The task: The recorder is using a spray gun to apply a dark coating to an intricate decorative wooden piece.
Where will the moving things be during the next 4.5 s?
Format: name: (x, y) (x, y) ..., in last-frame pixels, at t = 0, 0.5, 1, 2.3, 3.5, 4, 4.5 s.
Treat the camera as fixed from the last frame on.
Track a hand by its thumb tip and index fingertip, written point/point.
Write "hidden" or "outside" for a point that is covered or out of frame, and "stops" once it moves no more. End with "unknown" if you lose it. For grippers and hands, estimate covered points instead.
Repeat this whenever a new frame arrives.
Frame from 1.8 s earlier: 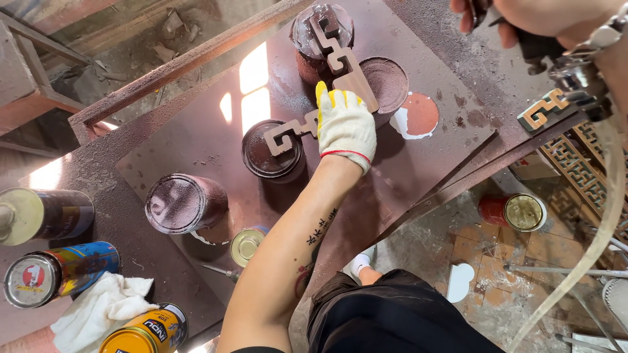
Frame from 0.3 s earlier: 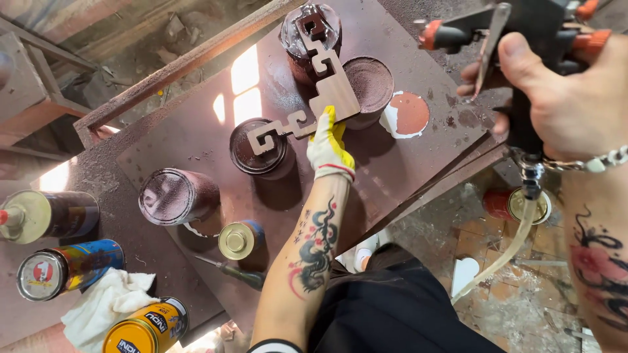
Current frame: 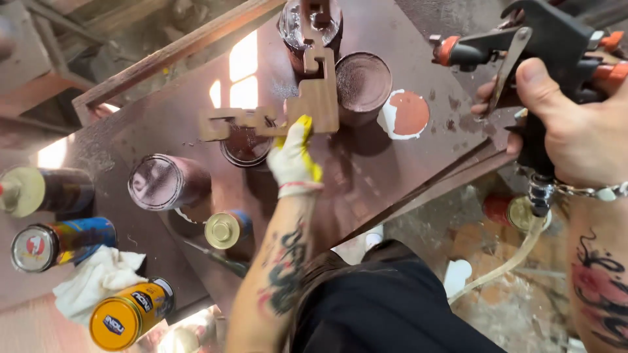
carved L-shaped wooden piece: (314, 103) (319, 135) (326, 138) (335, 138) (338, 112) stops
black spray gun with metal cup: (545, 49) (507, 64) (468, 87) (474, 122) (494, 101) (483, 97) (451, 76)
left hand: (300, 129)/(297, 129) (278, 158)/(277, 151) (284, 162)/(283, 162) (305, 155)/(290, 145) (321, 128)/(316, 130) (325, 143)/(340, 137) (355, 168)/(344, 149)
right hand: (524, 68)/(511, 69) (485, 80)/(486, 96) (447, 105)/(447, 104) (453, 142)/(453, 135) (473, 122)/(463, 114) (465, 116)/(458, 125) (430, 95)/(433, 95)

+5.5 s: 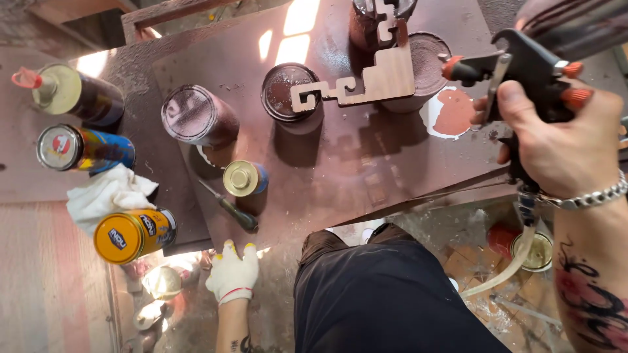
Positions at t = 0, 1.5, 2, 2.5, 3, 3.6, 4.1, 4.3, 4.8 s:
carved L-shaped wooden piece: (389, 76) (356, 13) (346, 15) (341, 23) (330, 19) (299, 31) (294, 41) (286, 49) (286, 49)
black spray gun with metal cup: (530, 71) (464, 51) (409, 42) (384, 28) (393, 30) (399, 50) (373, 62) (379, 69) (366, 78)
paint-covered square board: (329, 123) (376, 136) (369, 137) (368, 139) (366, 135) (354, 109) (348, 93) (346, 99) (346, 99)
paint can with dark rimmed lid: (292, 96) (355, 120) (359, 123) (359, 123) (365, 118) (375, 98) (361, 99) (378, 66) (378, 66)
can with crumpled paint-soaked cover: (379, 18) (272, 28) (259, 40) (258, 45) (252, 60) (254, 106) (270, 122) (277, 138) (277, 138)
can with flat dusty mauve top: (426, 67) (337, 39) (320, 32) (316, 37) (301, 31) (266, 39) (260, 52) (255, 66) (255, 66)
can with dented lilac top: (196, 116) (360, 223) (379, 231) (377, 232) (406, 221) (434, 178) (473, 118) (465, 58) (465, 58)
small blue tin with gold top: (244, 178) (419, 193) (431, 187) (430, 188) (441, 168) (434, 119) (425, 56) (416, 42) (416, 42)
dark-handled screwdriver: (234, 211) (442, 222) (452, 214) (446, 216) (458, 203) (444, 158) (425, 96) (412, 76) (412, 76)
left hand: (251, 247)/(231, 243) (289, 238)/(276, 210) (311, 252)/(294, 226) (311, 253)/(294, 227) (328, 260)/(320, 237) (279, 213)/(275, 196) (237, 202)/(217, 178) (239, 206)/(221, 184) (245, 215)/(227, 194)
right hand: (505, 84)/(502, 90) (431, 42)/(433, 62) (380, 0)/(375, 33) (360, 7)/(369, 51) (379, 20)/(373, 42) (381, 58)/(382, 63) (353, 77)/(356, 75) (359, 82)/(365, 75) (349, 91)/(353, 90)

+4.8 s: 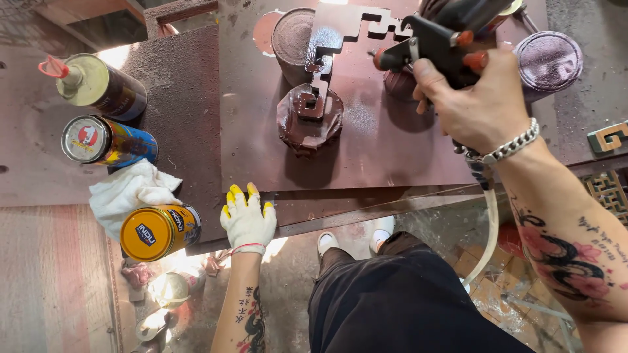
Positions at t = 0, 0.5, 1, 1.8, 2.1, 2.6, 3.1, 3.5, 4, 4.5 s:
black spray gun with metal cup: (439, 51) (468, 56) (519, 80) (525, 139) (532, 118) (541, 116) (516, 120) (517, 112) (506, 94) (503, 79)
left hand: (268, 208)/(249, 187) (269, 209)/(250, 189) (272, 215)/(252, 196) (281, 224)/(262, 212) (279, 225)/(262, 210) (279, 223)/(262, 209) (278, 214)/(266, 207) (285, 203)/(271, 192) (283, 212)/(268, 200) (476, 188)/(444, 121)
right hand: (418, 65)/(421, 65) (445, 71)/(447, 63) (489, 93)/(478, 89) (500, 143)/(497, 156) (508, 129)/(504, 136) (514, 126)/(512, 135) (493, 133)/(488, 134) (491, 127)/(490, 126) (479, 109)/(478, 112) (481, 98)/(471, 103)

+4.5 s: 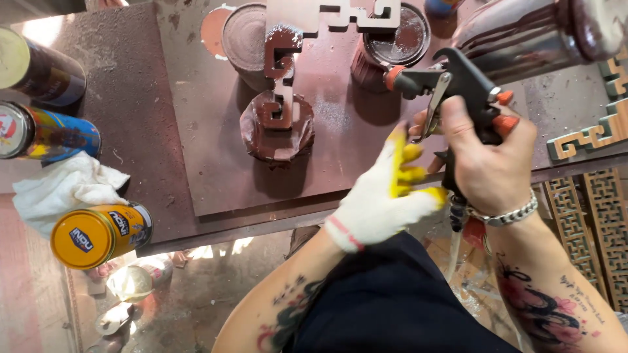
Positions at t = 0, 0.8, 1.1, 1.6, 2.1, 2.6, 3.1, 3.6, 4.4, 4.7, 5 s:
black spray gun with metal cup: (469, 90) (439, 89) (450, 90) (443, 90) (439, 89) (458, 80) (449, 75) (445, 75) stops
left hand: (432, 207)/(408, 128) (451, 158)/(411, 120) (467, 159)/(434, 127) (458, 153)/(434, 131) (456, 151)/(433, 131) (465, 144)/(437, 125) (458, 132)/(426, 111) (453, 133)/(428, 116) (453, 131)/(430, 116) (453, 132)/(430, 115) (453, 139)/(431, 114)
right hand: (445, 109)/(435, 112) (459, 128)/(469, 97) (474, 127)/(485, 101) (469, 125)/(482, 101) (466, 123)/(477, 103) (483, 117)/(496, 94) (466, 109)/(475, 89) (463, 108)/(472, 90) (463, 106)/(474, 91) (461, 104)/(473, 88) (461, 85)/(479, 63)

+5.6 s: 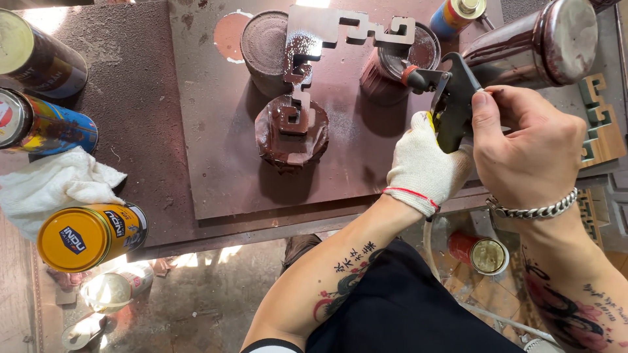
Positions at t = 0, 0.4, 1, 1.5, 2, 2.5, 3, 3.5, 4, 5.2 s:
black spray gun with metal cup: (458, 93) (459, 93) (460, 93) (461, 93) (464, 93) (464, 94) (464, 95) (471, 96) (476, 100) (472, 104)
left hand: (462, 150)/(438, 128) (461, 152)/(439, 128) (465, 151)/(440, 128) (463, 151)/(440, 129) (464, 149)/(440, 129) (465, 151)/(441, 128) (468, 151)/(444, 130) (466, 159)/(448, 133) (470, 163)/(453, 137) (471, 166)/(449, 141)
right hand: (485, 96)/(491, 89) (488, 92)/(493, 99) (488, 95)/(494, 98) (489, 93)/(495, 96) (490, 94)/(496, 95) (488, 98)/(496, 92) (490, 97)/(498, 96) (498, 98)/(503, 100) (504, 106)/(508, 105) (500, 110)/(506, 106)

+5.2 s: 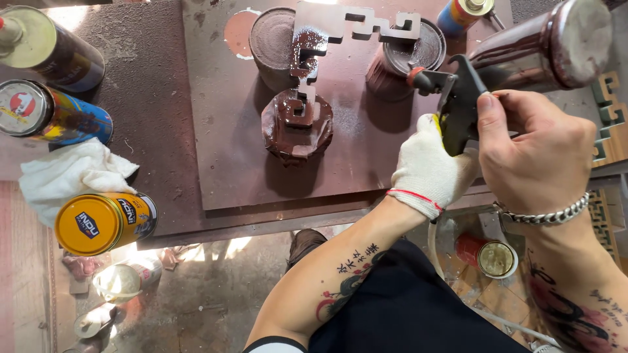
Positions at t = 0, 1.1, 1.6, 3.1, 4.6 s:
carved L-shaped wooden piece: (317, 23) (317, 23) (317, 23) (312, 44) (291, 64)
black spray gun with metal cup: (464, 95) (486, 111) (475, 114) (499, 75) (461, 1)
paint-covered square board: (358, 90) (358, 90) (358, 90) (354, 110) (337, 102)
paint can with dark rimmed lid: (405, 57) (405, 57) (405, 57) (398, 54) (379, 43)
can with crumpled paint-soaked cover: (297, 126) (297, 126) (297, 126) (311, 151) (329, 160)
can with flat dusty mauve top: (276, 43) (276, 43) (276, 43) (276, 71) (266, 97)
small blue tin with gold top: (466, 13) (466, 13) (466, 13) (441, 9) hidden
left hand: (466, 156)/(444, 133) (433, 215)/(402, 142) (236, 216)/(209, 204) (259, 234)/(233, 223) (280, 235)/(257, 217)
right hand: (492, 98)/(498, 94) (467, 132)/(454, 124) (454, 119)/(443, 155) (473, 87)/(468, 93) outside/(432, 5)

